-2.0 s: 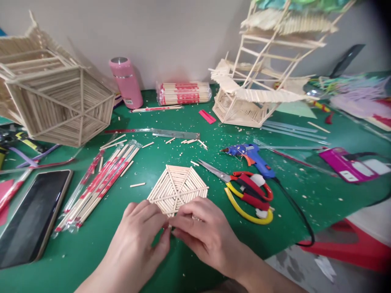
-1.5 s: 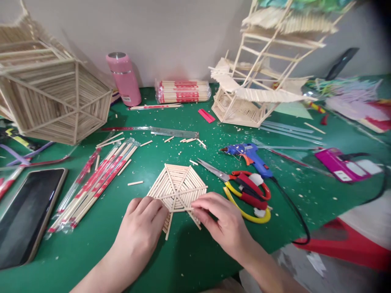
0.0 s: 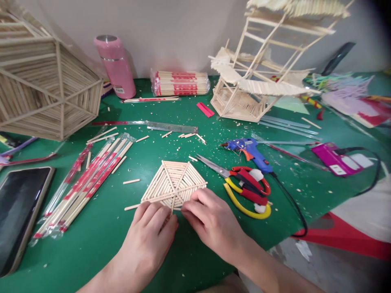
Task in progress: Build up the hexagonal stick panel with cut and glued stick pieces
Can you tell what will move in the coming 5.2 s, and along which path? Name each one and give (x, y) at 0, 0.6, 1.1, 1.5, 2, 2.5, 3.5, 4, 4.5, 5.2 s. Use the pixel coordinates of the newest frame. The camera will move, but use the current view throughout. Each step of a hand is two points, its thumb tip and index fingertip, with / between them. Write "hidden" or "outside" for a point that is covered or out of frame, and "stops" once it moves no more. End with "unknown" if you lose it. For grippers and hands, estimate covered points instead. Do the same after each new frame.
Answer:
long wooden stick: (148, 202) (148, 202) (148, 202) (148, 202) (148, 202) (155, 216) (179, 207) (169, 204) (172, 204) (177, 203)
short wooden stick piece: (177, 208) (179, 209) (179, 209) (179, 209) (179, 209) (179, 210) (181, 220) stops
left hand: (173, 222)/(179, 225) (172, 224)/(181, 217) (173, 225)/(181, 218) (173, 226)/(179, 220) (174, 227)/(178, 222) (165, 219)/(170, 215) (156, 208)/(164, 202) (158, 208)/(165, 204) (164, 218)/(177, 215) (173, 209)/(178, 203)
right hand: (187, 209)/(184, 216) (188, 208)/(183, 211) (192, 210)/(184, 210) (192, 211)/(185, 211) (192, 210)/(185, 212) (191, 209)/(184, 213) (194, 215)/(186, 212) (174, 207)/(165, 203) (177, 214)/(170, 217) (253, 196)/(245, 173)

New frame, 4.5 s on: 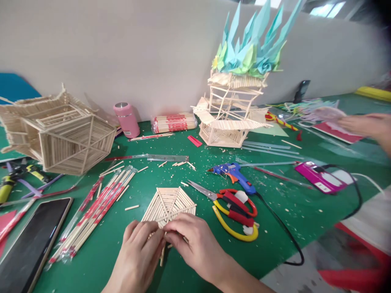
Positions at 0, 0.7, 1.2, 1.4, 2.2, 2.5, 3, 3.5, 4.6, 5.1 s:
red and yellow handled scissors: (229, 208) (225, 204) (225, 203) (233, 200) (226, 207) (222, 208) stops
long wooden stick: (161, 224) (163, 221) (168, 228) (168, 228) (142, 209) (135, 206) (123, 225) stops
left hand: (156, 238)/(167, 235) (161, 227)/(166, 222) (162, 235)/(169, 227) (160, 234)/(169, 225) (141, 213)/(145, 210) (131, 208)/(133, 208) (175, 167)/(175, 159) (175, 166)/(174, 158) (169, 232)/(167, 242) (173, 231)/(174, 237)
right hand: (166, 233)/(161, 236) (239, 217)/(229, 195) (234, 211)/(229, 198) (231, 208)/(233, 196) (222, 212)/(225, 199) (221, 212)/(223, 200) (222, 211)/(225, 199) (222, 211)/(225, 199) (220, 212)/(225, 200) (219, 213)/(225, 199)

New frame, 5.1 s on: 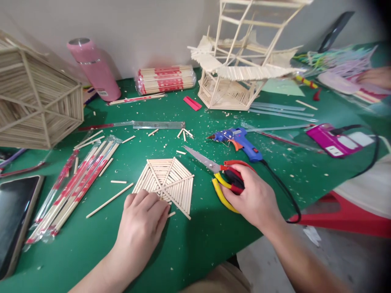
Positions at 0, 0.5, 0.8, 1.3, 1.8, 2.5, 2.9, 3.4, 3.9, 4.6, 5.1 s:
red and yellow handled scissors: (222, 177) (222, 177) (223, 177) (223, 178) (224, 176) (223, 176) (224, 176) (223, 176) (224, 177) (223, 177) (232, 182)
long wooden stick: (110, 200) (110, 200) (110, 200) (110, 200) (110, 200) (123, 190) (109, 197) (161, 212) (161, 205) (163, 204) (156, 202)
tiny wooden stick offcut: (169, 203) (168, 204) (163, 188) (156, 167) (150, 149) stops
left hand: (167, 204)/(169, 209) (163, 206)/(165, 207) (166, 205)/(167, 213) (156, 180)/(156, 189) (152, 148)/(149, 139) (116, 199)/(122, 198) (108, 201)/(112, 203) (149, 219)/(159, 218) (154, 214)/(160, 213) (154, 213)/(160, 207) (149, 212)/(156, 206)
right hand: (219, 182)/(227, 168) (220, 182)/(228, 168) (220, 183)/(228, 168) (222, 180)/(228, 168) (224, 180)/(229, 168) (224, 181)/(228, 169) (223, 180)/(228, 168) (221, 182)/(227, 168) (222, 183)/(229, 167) (222, 182)/(227, 166) (228, 187)/(231, 171)

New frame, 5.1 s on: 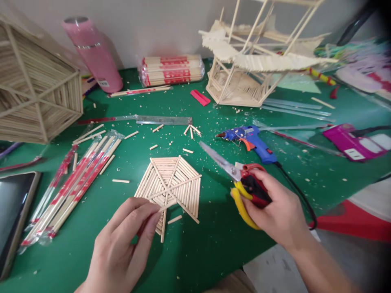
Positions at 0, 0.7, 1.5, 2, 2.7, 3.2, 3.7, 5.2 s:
red and yellow handled scissors: (246, 186) (223, 222) (223, 234) (225, 239) (224, 236) (245, 182) (242, 174) (243, 175)
long wooden stick: (164, 208) (165, 216) (169, 246) (166, 267) hidden (165, 220) (166, 210) (163, 208)
left hand: (155, 218)/(162, 211) (163, 214)/(172, 216) (154, 233)/(176, 229) (150, 243)/(175, 241) (153, 248)/(178, 250) (160, 217)/(172, 208) (156, 218)/(163, 210) (154, 219)/(164, 216)
right hand: (240, 191)/(244, 173) (231, 242)/(230, 221) (219, 252)/(224, 233) (221, 246)/(227, 242) (229, 249)/(223, 238) (234, 184)/(242, 176) (242, 177)/(252, 155) (181, 204)/(175, 204)

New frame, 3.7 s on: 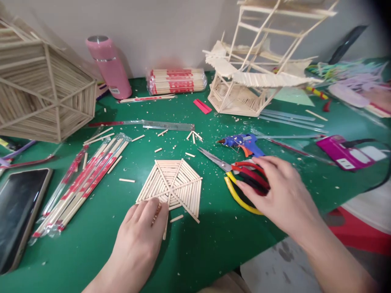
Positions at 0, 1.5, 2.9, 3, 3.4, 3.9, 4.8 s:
right hand: (240, 180)/(249, 161) (183, 204)/(177, 204) (183, 204)/(178, 210) (186, 204)/(179, 206) (189, 206)/(181, 204) (186, 205)/(181, 204) (185, 204)/(181, 203)

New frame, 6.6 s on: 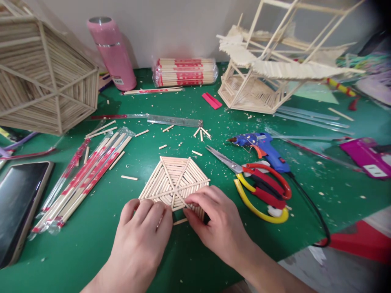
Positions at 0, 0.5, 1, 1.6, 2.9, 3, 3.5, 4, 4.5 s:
red and yellow handled scissors: (255, 182) (255, 182) (255, 182) (255, 182) (257, 206) (246, 211) (225, 231) (224, 235) (223, 233)
long wooden stick: (175, 209) (176, 207) (177, 206) (178, 207) (155, 191) (152, 193) (162, 201) (167, 207) (166, 213)
left hand: (167, 218)/(171, 214) (169, 212)/(175, 214) (168, 213)/(175, 214) (169, 211)/(176, 212) (155, 196)/(158, 202) (153, 195)/(158, 203) (160, 207)/(162, 206) (165, 215)/(166, 211) (168, 217)/(169, 215)
right hand: (190, 207)/(186, 207) (189, 206)/(186, 208) (189, 208)/(186, 208) (191, 209)/(187, 207) (258, 210)/(256, 184) (242, 219)/(243, 191) (223, 245)/(221, 209) (228, 243)/(223, 212) (228, 243)/(225, 222)

